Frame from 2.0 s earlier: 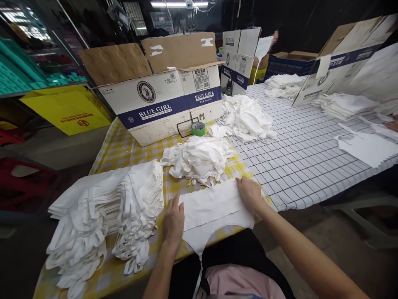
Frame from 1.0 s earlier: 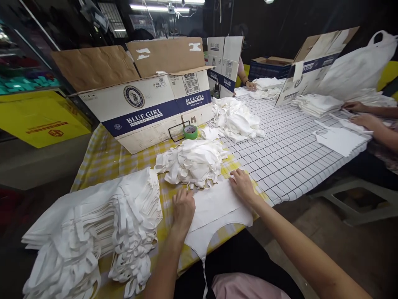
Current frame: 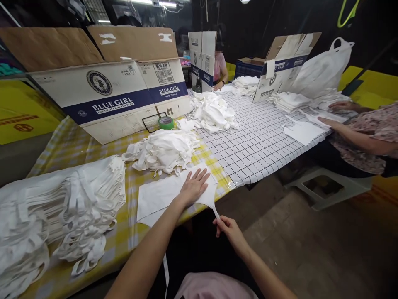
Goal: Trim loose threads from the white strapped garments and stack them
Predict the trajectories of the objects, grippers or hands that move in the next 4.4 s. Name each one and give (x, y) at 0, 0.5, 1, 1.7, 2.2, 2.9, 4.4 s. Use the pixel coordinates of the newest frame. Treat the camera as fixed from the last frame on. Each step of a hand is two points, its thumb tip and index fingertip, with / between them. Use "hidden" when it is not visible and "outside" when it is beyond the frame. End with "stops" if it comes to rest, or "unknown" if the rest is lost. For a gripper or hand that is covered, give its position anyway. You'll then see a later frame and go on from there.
left hand: (206, 184)/(210, 174) (205, 183)/(211, 174) (248, 241)/(255, 219) (235, 214)/(237, 221) (221, 201)/(224, 208) (193, 190)/(196, 191) (195, 191)/(196, 192)
right hand: (218, 218)/(214, 224) (246, 254)/(241, 248) (251, 246)/(254, 255) (237, 201)/(233, 206) (229, 200)/(224, 201) (204, 188)/(200, 189) (198, 187)/(196, 190)

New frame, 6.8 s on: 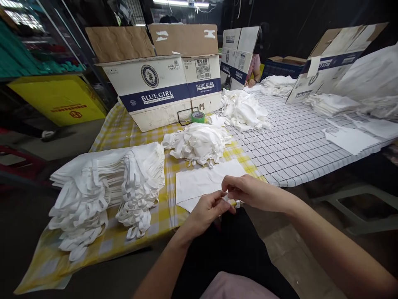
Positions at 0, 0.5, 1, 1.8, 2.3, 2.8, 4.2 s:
left hand: (227, 202)/(231, 199) (217, 195)/(224, 204) (200, 194)/(203, 193) (201, 188)/(199, 193) (202, 188)/(200, 193) (199, 191)/(201, 192) (192, 207)/(200, 197)
right hand: (232, 193)/(227, 195) (221, 193)/(217, 195) (212, 190)/(212, 193) (203, 186)/(199, 187) (204, 186)/(198, 187) (206, 189)/(200, 189) (208, 233)/(207, 238)

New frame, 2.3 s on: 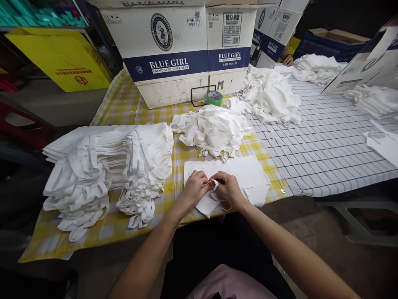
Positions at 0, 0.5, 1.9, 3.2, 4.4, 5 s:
white strapped garment: (226, 179) (226, 177) (227, 184) (224, 186) (18, 174) (116, 140)
left hand: (214, 184)/(211, 189) (211, 188)/(212, 190) (201, 205)/(210, 194) (188, 174)/(183, 179) outside (63, 129)/(66, 134)
right hand: (216, 183)/(210, 183) (219, 187)/(211, 186) (217, 238)/(215, 242) (253, 162)/(258, 162) (142, 109)/(157, 118) (158, 125)/(158, 126)

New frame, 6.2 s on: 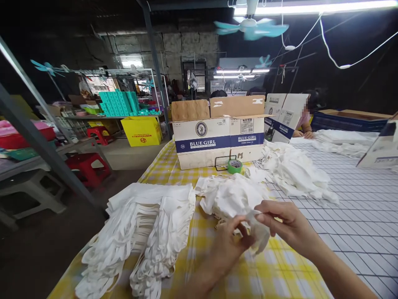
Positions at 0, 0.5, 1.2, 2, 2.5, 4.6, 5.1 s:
white strapped garment: (256, 228) (258, 238) outside (247, 290) (254, 297) outside outside
left hand: (256, 237)/(251, 221) (236, 233)/(235, 243) (221, 281)/(227, 270) (206, 270)/(207, 278) (213, 284)/(213, 291) unknown
right hand: (260, 219)/(258, 223) (269, 212)/(272, 223) (257, 274)/(258, 266) (288, 254)/(284, 256) (296, 262)/(296, 269) (238, 261)/(238, 240) (248, 252)/(248, 265)

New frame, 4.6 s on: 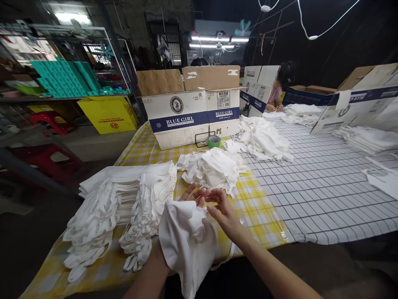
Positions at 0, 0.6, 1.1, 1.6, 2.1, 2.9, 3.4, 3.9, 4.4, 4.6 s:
white strapped garment: (188, 241) (196, 241) (194, 232) (208, 245) (229, 268) (270, 166) hidden (232, 261) (227, 222) (227, 221)
right hand: (208, 209)/(210, 196) (217, 202)/(218, 211) (206, 262)/(200, 242) (235, 240)/(244, 250) (258, 245)/(253, 249) (339, 161)/(333, 152) unknown

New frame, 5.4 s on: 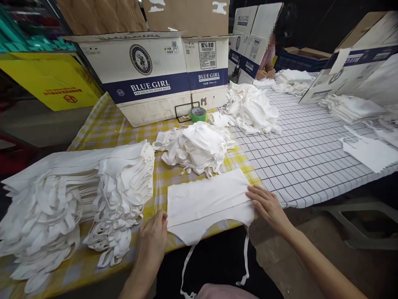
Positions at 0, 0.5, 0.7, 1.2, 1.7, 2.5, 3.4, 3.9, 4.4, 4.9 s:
white strapped garment: (209, 206) (212, 204) (211, 201) (213, 202) (204, 202) (202, 201) (212, 205) (205, 202) stops
left hand: (166, 219)/(168, 217) (181, 233)/(183, 208) (192, 213)/(193, 193) (200, 205)/(199, 185) (241, 215)/(246, 197) unknown
right hand: (255, 200)/(247, 189) (249, 194)/(244, 179) (239, 180)/(237, 165) (273, 221)/(278, 213) (268, 253)/(261, 247) (371, 297)/(362, 291) (275, 234)/(266, 227) (255, 209)/(252, 211) (240, 199)/(236, 200) (239, 199)/(234, 201)

